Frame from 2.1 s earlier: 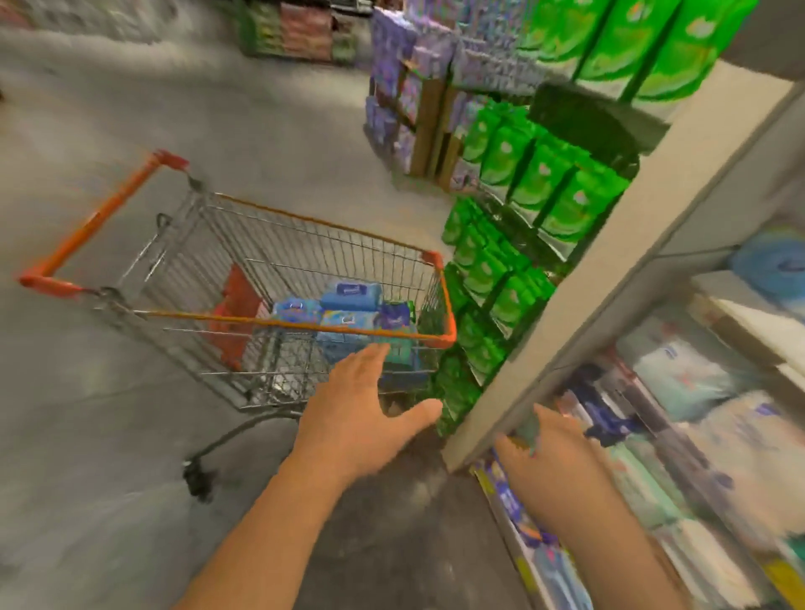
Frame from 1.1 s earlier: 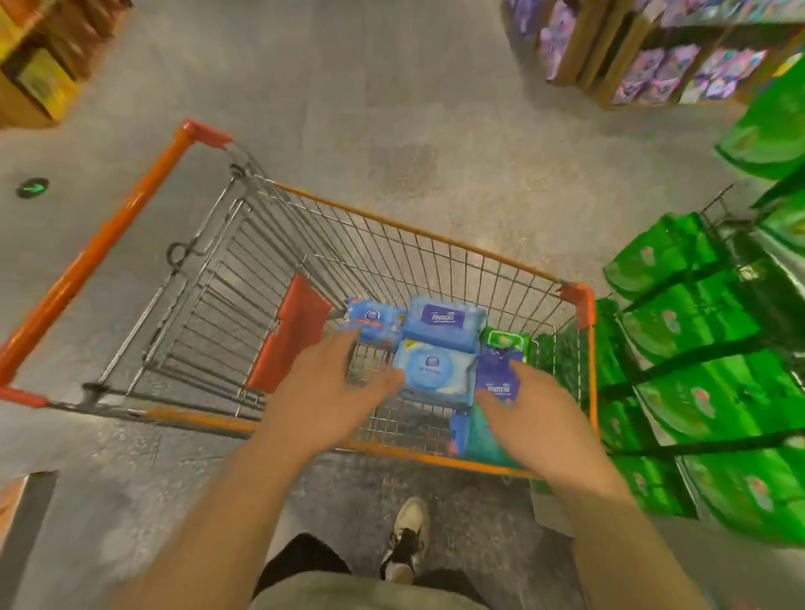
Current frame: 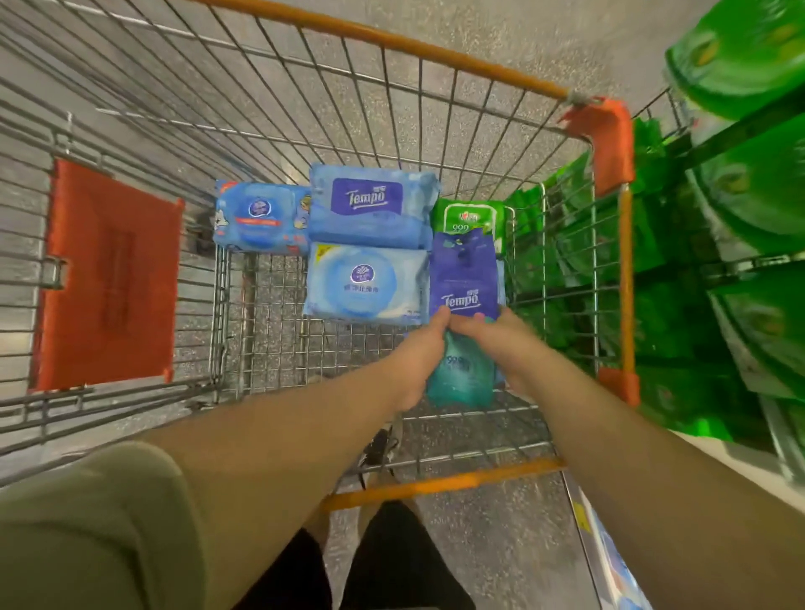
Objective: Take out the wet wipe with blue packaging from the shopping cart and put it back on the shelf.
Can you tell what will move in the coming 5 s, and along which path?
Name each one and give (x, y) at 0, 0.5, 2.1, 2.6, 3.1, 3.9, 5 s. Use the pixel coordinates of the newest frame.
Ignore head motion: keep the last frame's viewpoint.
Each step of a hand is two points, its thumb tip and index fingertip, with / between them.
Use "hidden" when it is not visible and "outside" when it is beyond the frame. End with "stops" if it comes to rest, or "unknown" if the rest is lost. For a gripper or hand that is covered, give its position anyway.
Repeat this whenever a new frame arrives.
left hand: (444, 309)/(469, 329) (458, 358)/(438, 311) unknown
right hand: (438, 321)/(457, 313) (455, 271)/(441, 285) unknown

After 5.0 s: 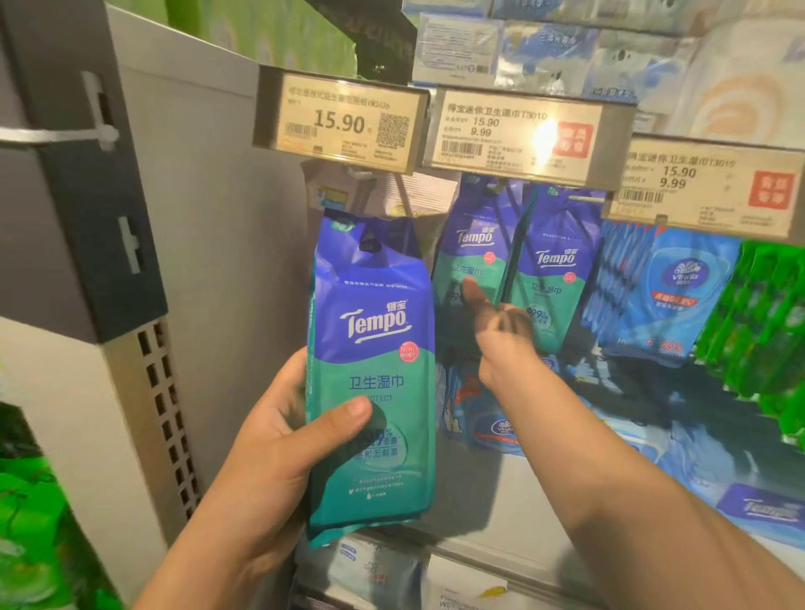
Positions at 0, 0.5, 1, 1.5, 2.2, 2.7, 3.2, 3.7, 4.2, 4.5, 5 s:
purple and teal Tempo wipes pack: (372, 377) (399, 387) (455, 379) (498, 338) (481, 314) (483, 274) (469, 274) (469, 274) (469, 274) (469, 274) hidden
left hand: (380, 425)/(370, 355) (397, 415)/(395, 355) (441, 389)/(448, 341) (481, 353)/(501, 308) (450, 388)/(467, 374) (468, 319)/(472, 339) (471, 368)/(460, 375) (456, 555)/(436, 460) outside outside unknown

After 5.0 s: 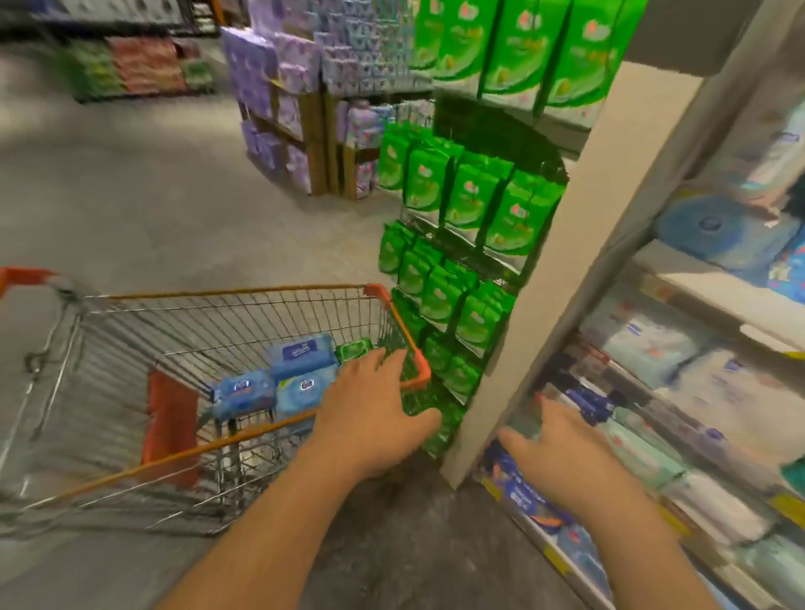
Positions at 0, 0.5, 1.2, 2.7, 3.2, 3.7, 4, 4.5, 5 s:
light blue Vinda wet wipes packs: (306, 391) (306, 391) (306, 391) (305, 409) (294, 418) (300, 415) (295, 413) (267, 398) (228, 328)
left hand: (438, 405)/(403, 343) (237, 350)/(219, 319) (252, 340)/(240, 350) (289, 400)/(310, 400) (270, 405)/(296, 406) (283, 410)/(308, 407) (267, 410)/(300, 407) (226, 398)/(263, 391) (189, 320)/(236, 315)
right hand: (491, 425)/(521, 419) (291, 347)/(324, 337) (288, 336)/(298, 326) (302, 408)/(310, 387) (279, 410)/(310, 412) (292, 408)/(297, 412) (289, 402)/(293, 409) (262, 388)/(264, 395) (228, 327)/(230, 333)

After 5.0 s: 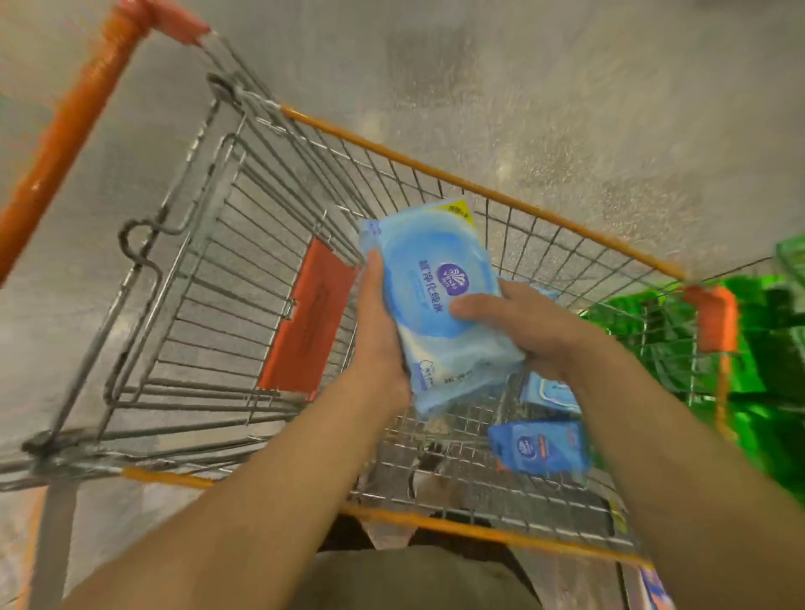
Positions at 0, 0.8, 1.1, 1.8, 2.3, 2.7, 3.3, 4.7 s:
light blue Vinda wet wipes packs: (438, 299) outside hidden hidden hidden hidden hidden hidden

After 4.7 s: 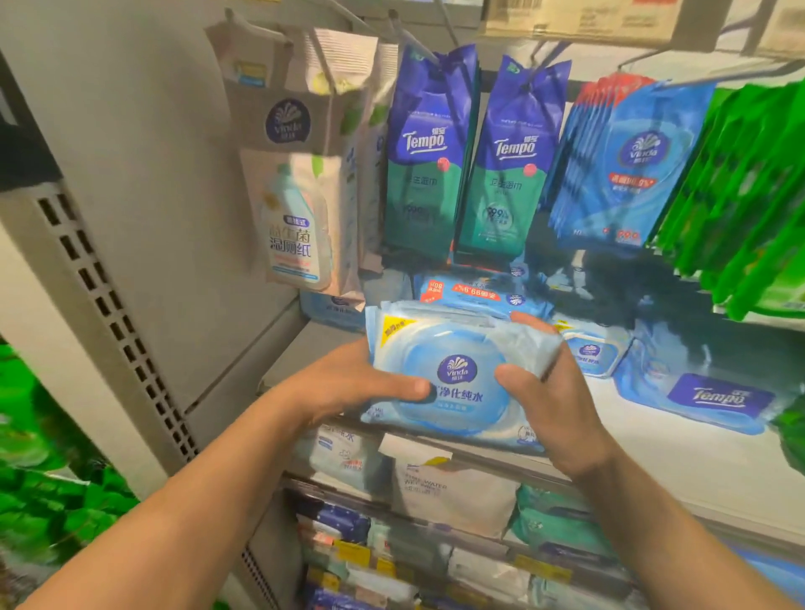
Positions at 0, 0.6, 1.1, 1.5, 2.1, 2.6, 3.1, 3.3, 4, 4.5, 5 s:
light blue Vinda wet wipes packs: (459, 375) (364, 361) (340, 354) (332, 348) (321, 349) (322, 362) (322, 362) (322, 362) hidden hidden hidden
left hand: (438, 396)/(436, 358) (333, 391)/(345, 346) (316, 377)/(308, 339) (313, 371)/(294, 371) (306, 384)/(278, 371) (285, 493)/(219, 401) outside outside unknown
right hand: (498, 375)/(506, 322) (388, 371)/(422, 294) (343, 391)/(435, 288) (338, 392)/(389, 318) (316, 387)/(354, 339) (335, 470)/(390, 437) outside outside unknown

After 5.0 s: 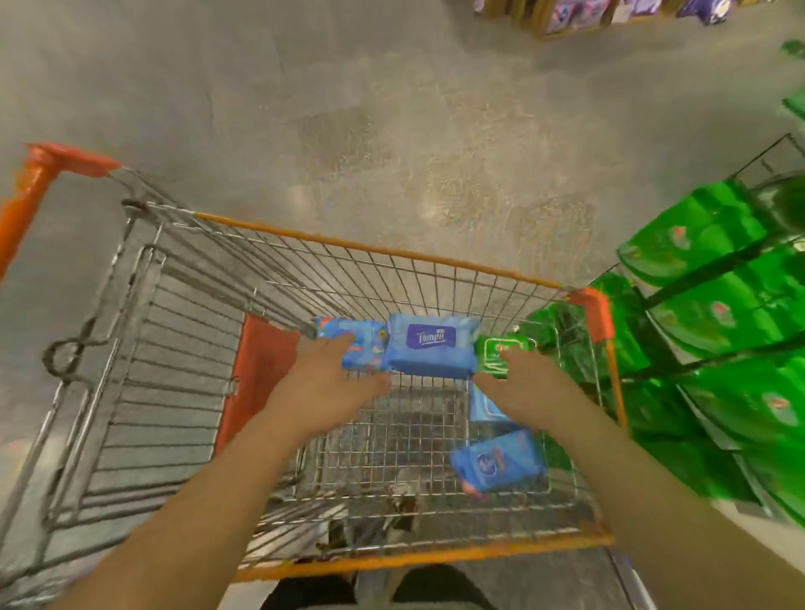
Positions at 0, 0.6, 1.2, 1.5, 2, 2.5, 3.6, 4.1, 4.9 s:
blue Tempo wet wipes pack: (431, 343) (432, 341) (431, 346) (431, 350) (413, 406) (412, 403) (439, 316) outside hidden
left hand: (398, 377)/(375, 343) (415, 314)/(412, 330) (423, 314)/(414, 337) (420, 322)/(420, 343) (403, 383)/(400, 395) (395, 385)/(401, 394) (408, 289)/(418, 281) outside unknown
right hand: (478, 373)/(500, 369) (453, 330)/(475, 334) (439, 330)/(445, 343) (433, 338)/(441, 343) (418, 382)/(433, 389) (422, 374)/(429, 386) (471, 308)/(482, 281) unknown

